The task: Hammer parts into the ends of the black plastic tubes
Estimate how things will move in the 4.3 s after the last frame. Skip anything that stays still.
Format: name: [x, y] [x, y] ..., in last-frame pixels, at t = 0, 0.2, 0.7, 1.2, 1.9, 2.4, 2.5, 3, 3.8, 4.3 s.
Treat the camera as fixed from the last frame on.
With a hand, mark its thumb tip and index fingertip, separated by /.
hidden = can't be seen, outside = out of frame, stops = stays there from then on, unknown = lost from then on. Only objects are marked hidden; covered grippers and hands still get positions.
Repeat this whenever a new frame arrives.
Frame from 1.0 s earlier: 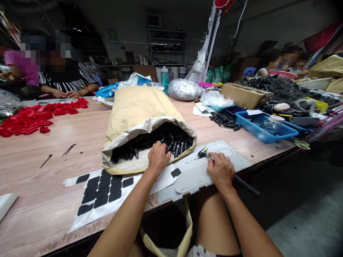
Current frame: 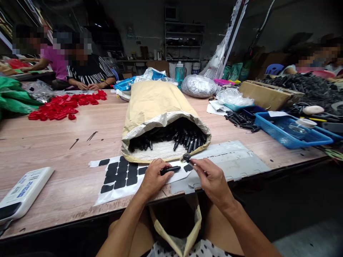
small mallet with black handle: [210, 178] [204, 182] [206, 183] [244, 177] [240, 171] stops
left hand: [172, 172]/[173, 169] [172, 172]/[173, 169] [172, 171]/[173, 169] [170, 164]/[169, 173] [169, 163]/[166, 174] [171, 167]/[169, 175] stops
right hand: [198, 165]/[191, 159] [188, 171]/[179, 163] [192, 170]/[183, 164] [223, 160]/[220, 156] [206, 160]/[206, 152] [177, 175]/[179, 172] [176, 175]/[179, 172] [191, 168]/[190, 161] [195, 166]/[193, 163] [195, 167]/[193, 163]

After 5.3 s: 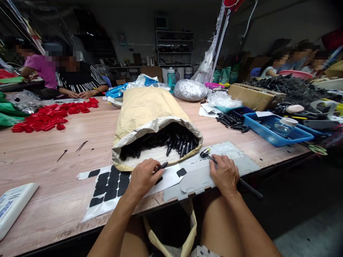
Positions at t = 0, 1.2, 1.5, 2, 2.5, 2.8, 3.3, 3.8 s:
small mallet with black handle: [232, 173] [199, 183] [207, 182] [230, 172] stops
black plastic tube: [160, 167] [164, 174] [163, 174] [164, 173] [164, 175] [164, 175] [164, 174] [163, 172]
left hand: [161, 168]/[159, 167] [165, 178]/[165, 175] [165, 177]/[165, 175] [163, 172]/[165, 174] [162, 173]/[165, 177] [163, 173]/[164, 179] [162, 170]/[160, 181] [162, 170]/[161, 179]
right hand: [213, 161]/[213, 156] [182, 174]/[174, 165] [189, 170]/[184, 163] [198, 162]/[196, 156] [168, 179]/[171, 178] [167, 176]/[170, 177] [181, 174]/[180, 169] [183, 173]/[180, 169]

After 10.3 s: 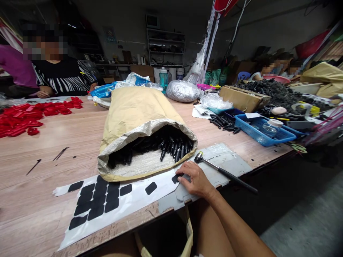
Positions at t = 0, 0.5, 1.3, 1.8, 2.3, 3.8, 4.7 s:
small mallet with black handle: [226, 173] [226, 173] [226, 173] [226, 173] [227, 175] [206, 190] [213, 167]
black plastic tube: hidden hidden hidden [149, 156] [155, 181] [158, 183] [156, 180]
right hand: [180, 178]/[177, 175] [180, 179]/[177, 176] [180, 178]/[176, 176] [182, 174]/[177, 171] [210, 165]/[211, 163] [190, 178]/[185, 168] [203, 168]/[198, 163]

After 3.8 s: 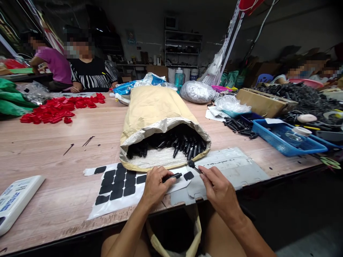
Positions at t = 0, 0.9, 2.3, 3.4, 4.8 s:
small mallet with black handle: [220, 189] [226, 169] stops
left hand: [174, 177]/[175, 178] [168, 170]/[168, 182] [173, 173]/[171, 184] [169, 168]/[169, 182] unknown
right hand: [204, 176]/[199, 166] [216, 169]/[211, 164] [179, 190]/[177, 179] [214, 161]/[216, 165] [214, 161]/[216, 166]

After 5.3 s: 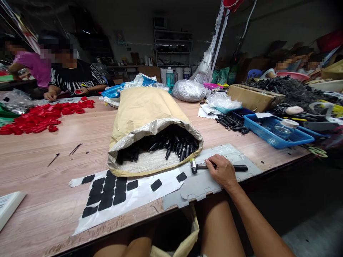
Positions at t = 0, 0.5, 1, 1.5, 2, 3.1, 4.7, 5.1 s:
small mallet with black handle: [219, 167] [219, 167] [219, 167] [219, 168] [204, 182] [222, 170] [221, 163] [221, 163]
black plastic tube: hidden hidden [165, 151] [165, 176] [165, 177] [165, 174] hidden hidden
right hand: [207, 160]/[208, 164] [207, 160]/[209, 164] [207, 160]/[209, 165] [206, 167]/[206, 166] [190, 172]/[184, 166] [206, 168]/[201, 165] [209, 164]/[206, 162] [209, 165]/[206, 162]

